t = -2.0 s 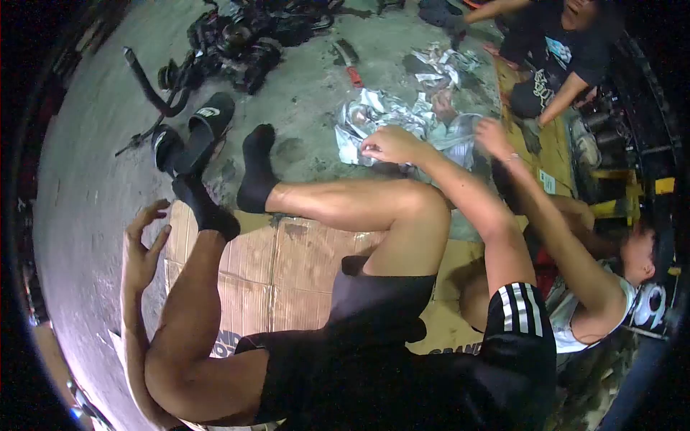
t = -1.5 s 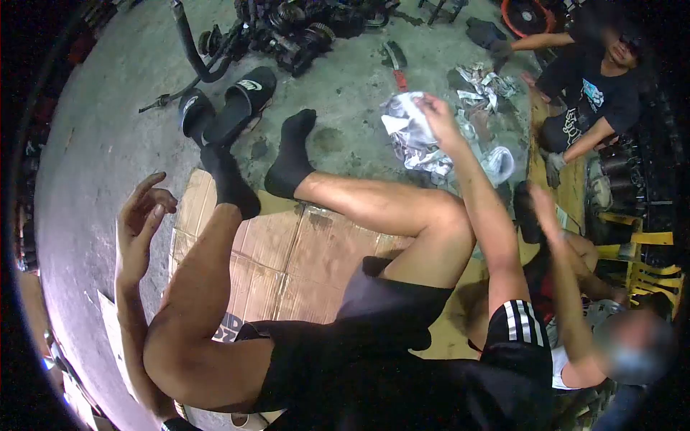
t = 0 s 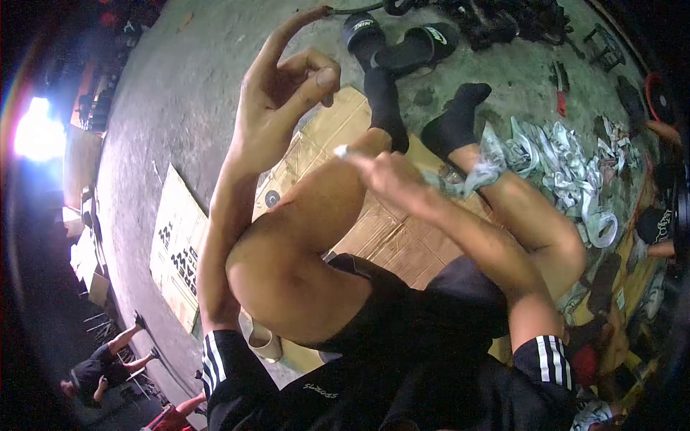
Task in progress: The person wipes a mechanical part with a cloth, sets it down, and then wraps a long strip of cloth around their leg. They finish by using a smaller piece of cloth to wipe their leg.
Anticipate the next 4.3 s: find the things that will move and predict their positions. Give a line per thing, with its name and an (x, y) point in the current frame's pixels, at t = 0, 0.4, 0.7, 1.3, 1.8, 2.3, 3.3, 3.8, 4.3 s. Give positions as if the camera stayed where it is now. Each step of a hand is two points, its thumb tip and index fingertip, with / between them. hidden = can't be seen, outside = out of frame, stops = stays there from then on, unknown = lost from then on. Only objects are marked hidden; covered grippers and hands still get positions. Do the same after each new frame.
stained grey-white rag: (458, 179) (467, 170) (461, 174) (459, 169) (459, 170) (468, 161) (393, 153) (403, 128) (391, 110)
left hand: (339, 75)/(321, 16) (336, 76)/(319, 17) (337, 81)/(322, 21) (357, 87)/(343, 22) (357, 88)/(341, 22) (354, 87)/(340, 23) (364, 157)/(359, 150) (348, 101)/(364, 103) (303, 58)/(326, 69)
right hand: (368, 163)/(346, 150) (388, 158)/(374, 138) (371, 198)/(352, 176) (383, 170)/(371, 143) (360, 181)/(334, 167) (387, 153)/(373, 142) (402, 137)/(385, 129) (422, 144)/(422, 119) (457, 139)/(447, 141)

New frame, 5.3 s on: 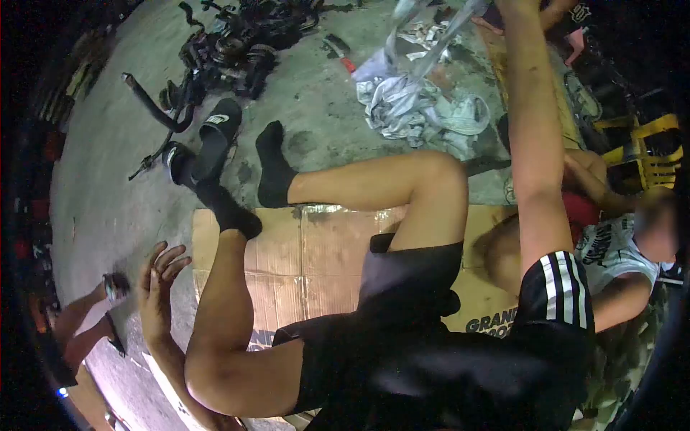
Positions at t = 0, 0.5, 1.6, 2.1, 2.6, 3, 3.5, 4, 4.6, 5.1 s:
long white cloth strip: (470, 116) (471, 111) (380, 70) (252, 167) (180, 271) (172, 263) (164, 251) (169, 246) (190, 244) (188, 275)

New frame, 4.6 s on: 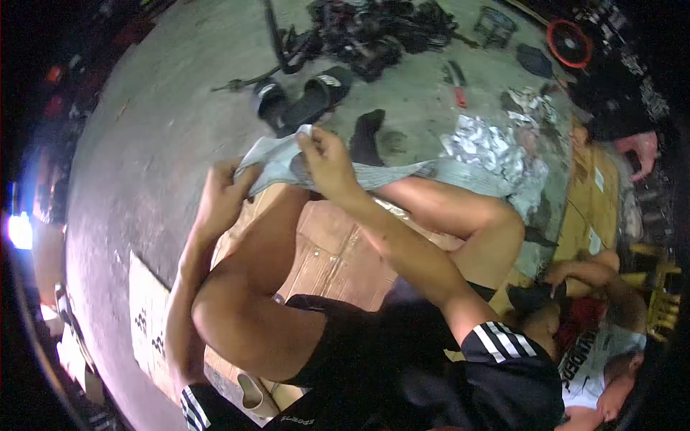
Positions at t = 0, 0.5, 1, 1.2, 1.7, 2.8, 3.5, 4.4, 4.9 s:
long white cloth strip: (296, 164) (299, 170) (326, 186) (314, 178) (289, 155) (261, 157) (259, 176) (306, 182) (260, 186)
left hand: (261, 166)/(265, 178) (283, 163)/(281, 169) (294, 154)/(289, 164) (290, 147)/(286, 158) (275, 161)/(268, 168) (236, 136)/(242, 126) (212, 153)/(227, 143) (231, 155)/(243, 174) (213, 153)/(229, 172)
right hand: (298, 136)/(297, 141) (275, 167)/(271, 165) (264, 170)/(266, 171) (259, 174)/(262, 174) (276, 162)/(276, 167) (262, 136)/(253, 139) (260, 128)/(267, 154) (247, 169)/(254, 183) (261, 186)/(273, 203)

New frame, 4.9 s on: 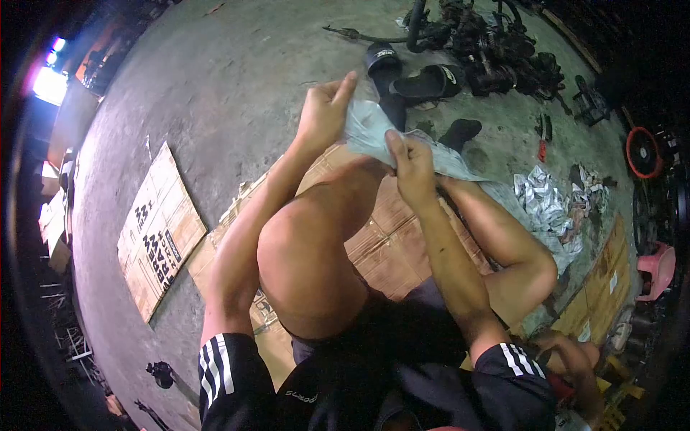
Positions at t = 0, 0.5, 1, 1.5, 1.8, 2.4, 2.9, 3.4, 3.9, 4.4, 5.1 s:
long white cloth strip: (383, 135) (400, 142) (357, 149) (387, 134) (400, 118) (378, 157) (386, 161) (425, 160) (480, 150) (479, 193) (431, 171)
left hand: (355, 79)/(352, 105) (353, 81)/(336, 94) (305, 75)/(299, 82) (392, 94)/(378, 97) (383, 75)/(377, 66) (302, 52)/(298, 35) (342, 55)/(332, 30) (358, 67)/(346, 38) (354, 69)/(342, 42) (356, 74)/(345, 48) (336, 76)/(328, 51)
right hand: (387, 135)/(384, 156) (353, 111)/(341, 127) (345, 152)/(340, 167) (387, 107)/(398, 79) (385, 97)/(385, 88) (352, 209)/(349, 181) (362, 218)/(359, 195) (404, 171)/(404, 156) (507, 154)/(506, 136) (515, 161)/(501, 156) (386, 181)/(387, 171)

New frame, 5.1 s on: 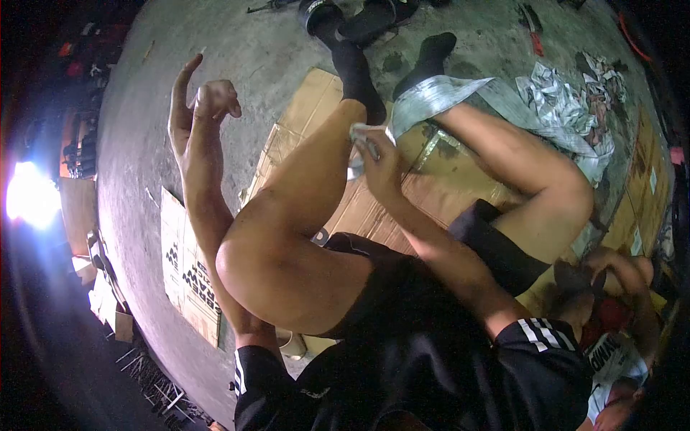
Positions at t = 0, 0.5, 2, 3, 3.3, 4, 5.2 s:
long white cloth strip: (408, 110) (408, 108) (420, 104) (355, 121) (355, 127) (339, 104) (372, 129)
left hand: (208, 86)/(203, 60) (218, 80)/(214, 54) (216, 74)/(215, 47) unknown
right hand: (360, 142)/(358, 129) (364, 131)/(358, 134) (344, 102)/(346, 101) (307, 209)/(297, 203) (298, 227)/(291, 222) (342, 114)/(354, 116) unknown

